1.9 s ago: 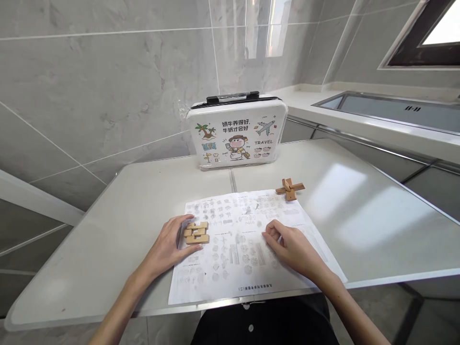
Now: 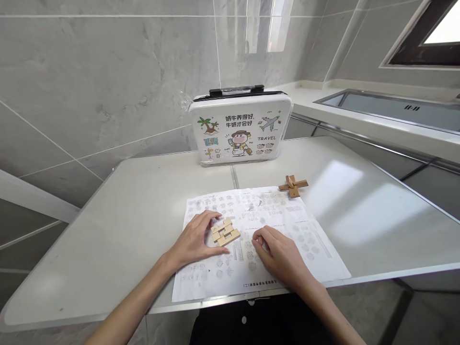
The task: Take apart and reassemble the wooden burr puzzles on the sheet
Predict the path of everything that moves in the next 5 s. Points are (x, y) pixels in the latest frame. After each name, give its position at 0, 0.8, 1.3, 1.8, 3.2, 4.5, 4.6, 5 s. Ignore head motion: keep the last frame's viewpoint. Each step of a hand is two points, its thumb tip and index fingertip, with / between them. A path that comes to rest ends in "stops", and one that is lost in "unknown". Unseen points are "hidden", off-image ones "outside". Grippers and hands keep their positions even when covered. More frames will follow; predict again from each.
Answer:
light notched wooden puzzle piece: (222, 226) (222, 232) (221, 235) (215, 213) (222, 201) (233, 204) (232, 206) (229, 206)
light notched wooden puzzle piece: (229, 239) (233, 243) (242, 232) (242, 216) (240, 202) (240, 204) (238, 207) (242, 191)
left hand: (229, 253)/(223, 219) (222, 255)/(221, 227) (223, 256)/(229, 224) (227, 227)/(215, 205) (237, 211)/(221, 194) (228, 200)/(230, 198) (229, 199)/(232, 199) (226, 196)/(227, 195)
right hand: (258, 239)/(257, 245) (232, 253)/(235, 227) (241, 247)/(240, 221) (247, 230)/(238, 207) (246, 213)/(237, 194) (243, 222)/(232, 201) (241, 226)/(230, 203) (241, 204)/(237, 196)

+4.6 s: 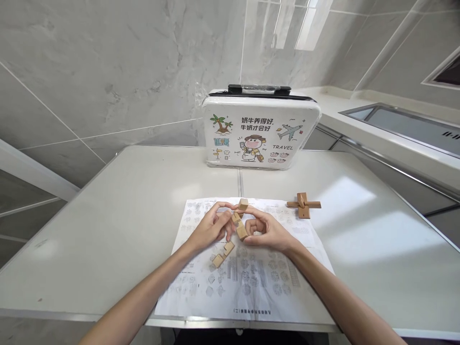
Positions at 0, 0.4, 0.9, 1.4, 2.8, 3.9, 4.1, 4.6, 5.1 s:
light notched wooden puzzle piece: (236, 218) (231, 217) (232, 210) (237, 210) (237, 222) (237, 213) (236, 213) (226, 203) (225, 203)
light notched wooden puzzle piece: (223, 255) (223, 255) (223, 255) (223, 255) (223, 255) (223, 255) (223, 255) (223, 255) (235, 229)
light notched wooden puzzle piece: (242, 220) (249, 204) (239, 205) (240, 209) (242, 229) (239, 221) (239, 221) (228, 207) (229, 209)
left hand: (233, 211)/(236, 210) (230, 206)/(231, 203) (229, 205)/(231, 203) (242, 222)/(237, 198) (243, 225)/(245, 215) (247, 234)/(239, 209) (246, 234)/(239, 210) (236, 214)/(227, 200) (237, 216)/(225, 199)
right hand: (243, 243)/(234, 213) (246, 219)/(242, 208) (247, 218)/(242, 211) (248, 215)/(243, 212) (247, 216)/(244, 223) (247, 215)/(245, 212) (247, 215)/(245, 212) (234, 248)/(233, 237) (238, 232)/(238, 227)

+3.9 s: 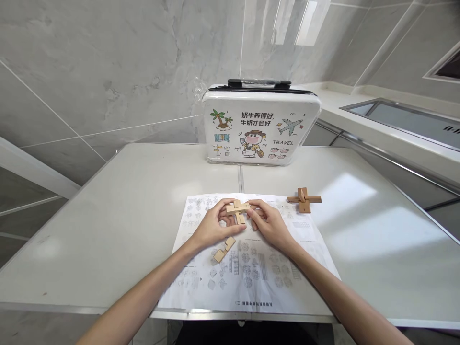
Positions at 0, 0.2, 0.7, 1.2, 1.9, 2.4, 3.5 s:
light notched wooden puzzle piece: (237, 208) (237, 208) (227, 198) (225, 198) (234, 207) (234, 212) (242, 204)
light notched wooden puzzle piece: (224, 249) (224, 249) (224, 249) (236, 224) (243, 212) (244, 215) (249, 201)
light notched wooden puzzle piece: (239, 216) (239, 216) (228, 202) (229, 204) (239, 217) (241, 222) (247, 211)
left hand: (247, 228)/(239, 204) (247, 229)/(239, 205) (236, 208)/(227, 195) (237, 211)/(225, 195) (244, 224)/(239, 202) (248, 227)/(243, 205) (245, 222)/(239, 197)
right hand: (248, 210)/(245, 207) (247, 210)/(245, 207) (234, 242)/(233, 232) (238, 227)/(239, 222) (248, 215)/(243, 209) (247, 218)/(242, 212) (255, 201)/(258, 219)

